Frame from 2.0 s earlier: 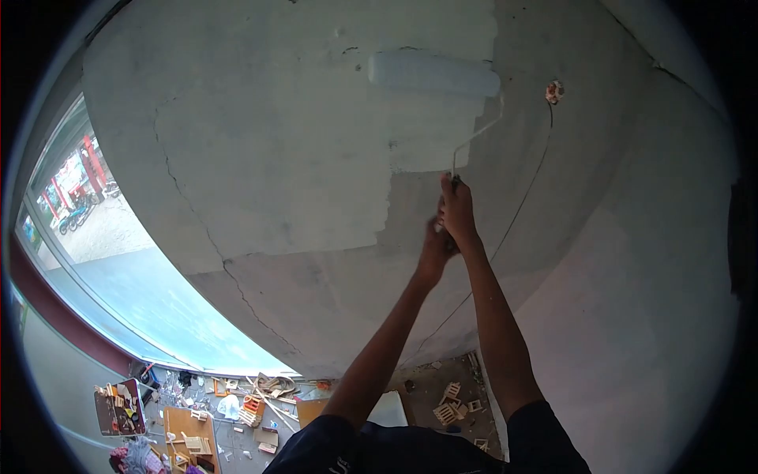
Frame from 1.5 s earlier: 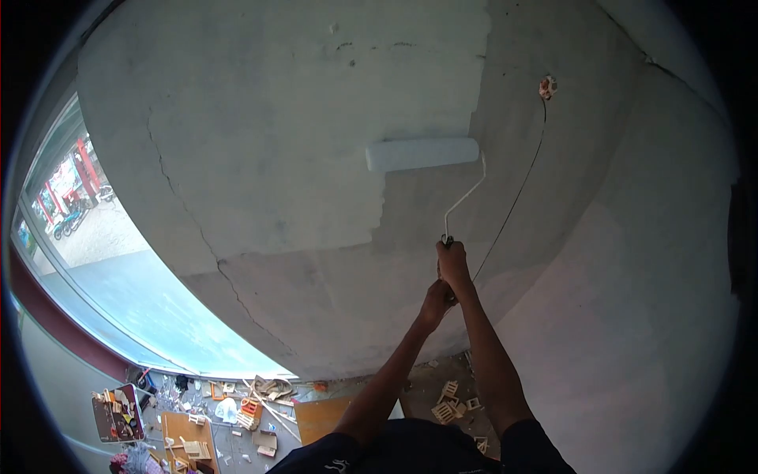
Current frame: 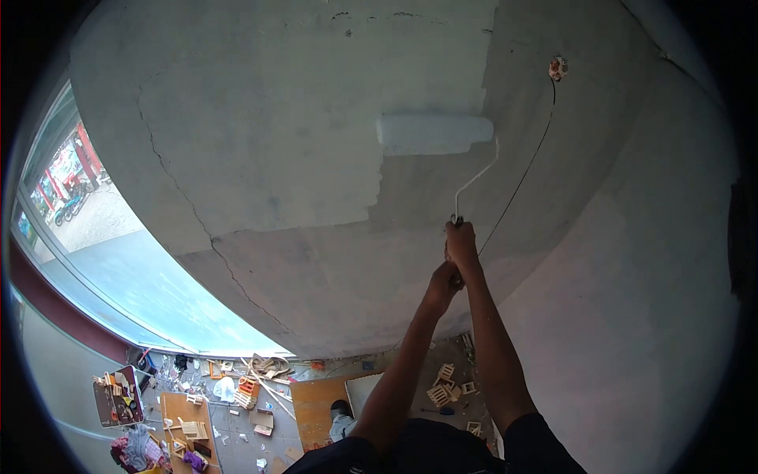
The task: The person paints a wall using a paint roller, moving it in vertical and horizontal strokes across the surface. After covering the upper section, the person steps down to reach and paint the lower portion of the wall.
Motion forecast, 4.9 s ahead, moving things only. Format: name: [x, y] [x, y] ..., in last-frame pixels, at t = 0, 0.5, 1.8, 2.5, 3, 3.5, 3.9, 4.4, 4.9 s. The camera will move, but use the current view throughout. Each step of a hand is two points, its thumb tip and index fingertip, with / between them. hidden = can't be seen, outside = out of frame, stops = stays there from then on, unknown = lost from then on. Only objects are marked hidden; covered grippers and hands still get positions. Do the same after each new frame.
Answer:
paint roller: [435, 130] [436, 145] [440, 147] [437, 164] [379, 132] [377, 161] [379, 174] [414, 95] [410, 227]
left hand: [452, 263]/[460, 266] [465, 271]/[475, 272] [472, 277]/[485, 273] [462, 299]/[470, 299] [404, 275]/[414, 270] [385, 290]/[394, 286] [376, 298]/[383, 296] [447, 236]/[453, 231] [430, 318]/[436, 313]
right hand: [446, 223]/[450, 233] [455, 235]/[459, 244] [464, 221]/[468, 232] [458, 248]/[458, 255] [398, 225]/[404, 232] [385, 245]/[390, 252] [378, 255]/[381, 263] [442, 186]/[448, 195] [425, 284]/[429, 288]

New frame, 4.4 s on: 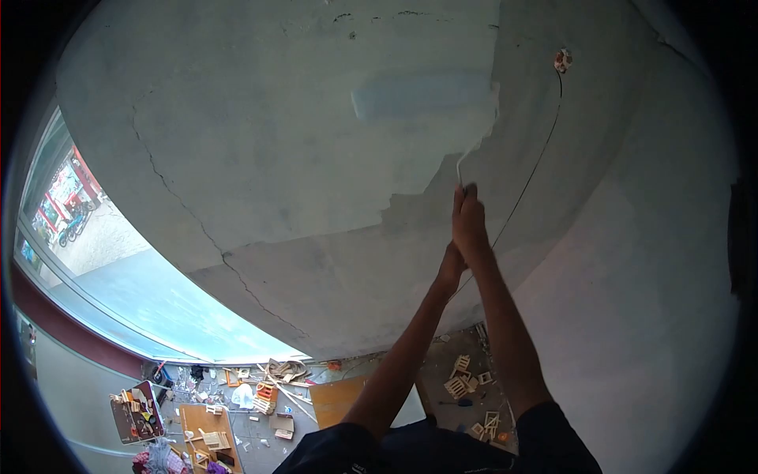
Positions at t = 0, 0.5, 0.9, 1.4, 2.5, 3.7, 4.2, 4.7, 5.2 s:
paint roller: [422, 96] [422, 226] [422, 152] [420, 195] [412, 213] [463, 119] [379, 224] [297, 246] [277, 193]
left hand: [463, 238]/[468, 230] [447, 316]/[452, 310] [451, 276]/[456, 269] [448, 295]/[459, 296] [444, 311]/[458, 311] [431, 251]/[437, 259] [387, 330]/[394, 337] [332, 331]/[343, 344] [308, 301]/[315, 313]
right hand: [457, 188]/[463, 196] [441, 283]/[445, 286] [443, 236]/[447, 244] [442, 271]/[443, 278] [439, 287]/[442, 292] [436, 212]/[439, 228] [371, 304]/[381, 315] [322, 302]/[323, 318] [293, 262]/[294, 286]

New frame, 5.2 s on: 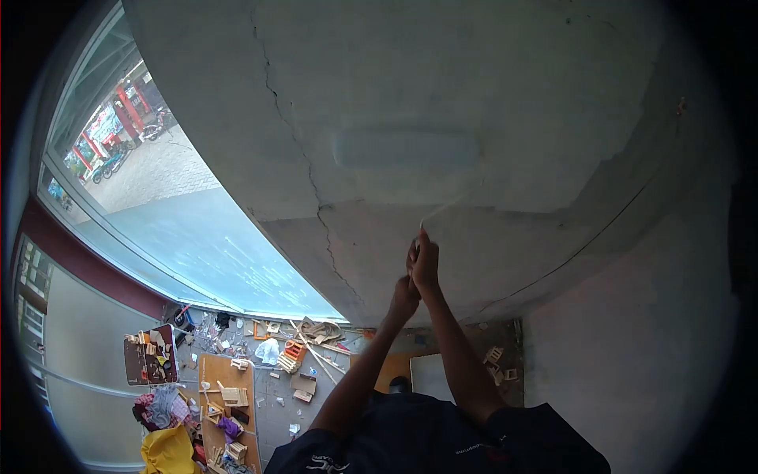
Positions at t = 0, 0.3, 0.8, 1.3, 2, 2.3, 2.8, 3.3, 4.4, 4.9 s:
paint roller: [407, 148] [404, 218] [441, 87] [431, 169] [455, 252] [520, 232] [623, 214] [687, 107] hidden hidden
left hand: [418, 275]/[419, 289] [407, 312]/[412, 330] [427, 244]/[426, 270] [427, 288]/[430, 309] [455, 344]/[455, 359] [501, 350]/[494, 360] [572, 359]/[580, 321] [606, 280]/[598, 275] [590, 275]/[581, 271] [598, 273]/[590, 270]
right hand: [423, 231]/[418, 257] [415, 280]/[410, 303] [445, 193]/[434, 227] [438, 249]/[432, 277] [449, 327]/[457, 339] [495, 322]/[498, 330] [582, 316]/[582, 315] [674, 211]/[669, 216] [686, 117]/[685, 122] [696, 92]/[694, 97]

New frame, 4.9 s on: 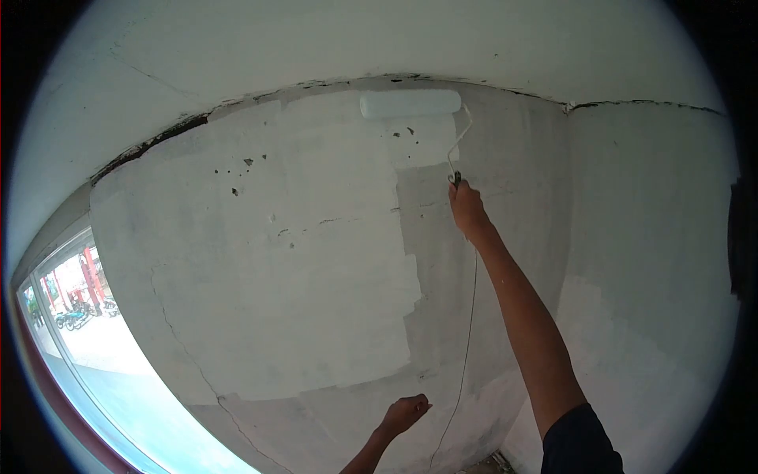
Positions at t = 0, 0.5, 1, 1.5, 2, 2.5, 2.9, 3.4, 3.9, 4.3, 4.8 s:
paint roller: [411, 103] [421, 158] [411, 108] [418, 129] [426, 140] [426, 128] [419, 90] [420, 88] [429, 142] [424, 110] [428, 135]
left hand: [430, 406]/[423, 406] [424, 417]/[421, 422] [431, 418]/[429, 422] [434, 427]/[432, 430] [441, 440]/[440, 443] [432, 434]/[432, 437] [423, 440]/[425, 443] [429, 438]/[430, 443] [442, 441]/[444, 446] [450, 446]/[451, 448] [453, 439]/[453, 443]
right hand: [450, 187]/[457, 191] [457, 242]/[466, 243] [449, 195]/[456, 198] [444, 217]/[452, 222] [463, 225]/[471, 230] [463, 208]/[469, 217] [454, 171]/[462, 179] [446, 177]/[454, 182] [459, 223]/[467, 227] [452, 193]/[461, 196] [459, 217]/[466, 223]

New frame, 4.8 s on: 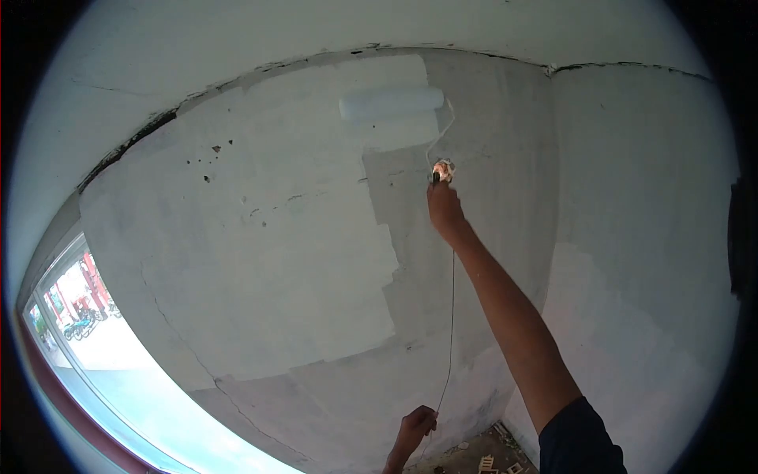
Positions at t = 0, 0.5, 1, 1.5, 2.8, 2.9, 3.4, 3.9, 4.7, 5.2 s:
paint roller: [392, 103] [387, 79] [378, 61] [404, 158] [402, 155] [405, 169] [393, 135] [392, 126] [389, 119] [402, 170]
left hand: [435, 413]/[435, 417] [415, 415]/[415, 419] [418, 404]/[421, 409] [441, 405]/[442, 409] [426, 420]/[427, 425] [425, 420]/[425, 425] [422, 417]/[423, 422] [421, 417]/[421, 421] [408, 416]/[409, 420] [391, 418]/[394, 423]
right hand: [430, 184]/[438, 190] [430, 161]/[435, 165] [426, 138]/[434, 149] [452, 238]/[461, 242] [447, 234]/[455, 239] [452, 248]/[460, 251] [443, 217]/[452, 223] [438, 205]/[447, 212] [434, 201]/[444, 209] [442, 249]/[450, 255]

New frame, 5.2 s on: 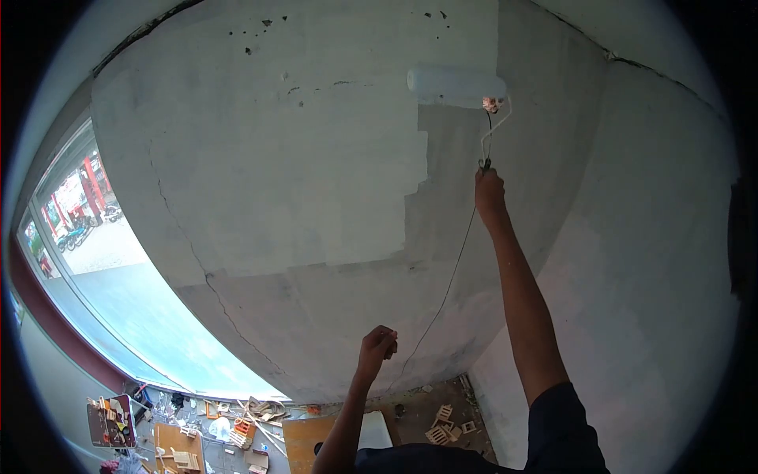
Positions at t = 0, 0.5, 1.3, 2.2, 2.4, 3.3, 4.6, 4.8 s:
paint roller: [457, 85] [455, 119] [449, 142] [405, 203] [420, 188] [453, 147] [451, 159] [451, 136]
thin black wire: [462, 248] [462, 248] [462, 248] [462, 248] [462, 248] [462, 248] [523, 208] [498, 210]
left hand: [394, 333]/[395, 340] [389, 342]/[389, 349] [400, 343]/[399, 349] [402, 355]/[402, 360] [395, 359]/[395, 365] [407, 344]/[408, 348] [521, 257]/[518, 231] [468, 267]/[469, 242]
right hand: [479, 171]/[484, 179] [475, 203]/[480, 209] [464, 225]/[471, 230] [427, 281]/[432, 288] [435, 264]/[438, 272] [461, 228]/[464, 239] [476, 235]/[481, 244] [473, 213]/[475, 222]

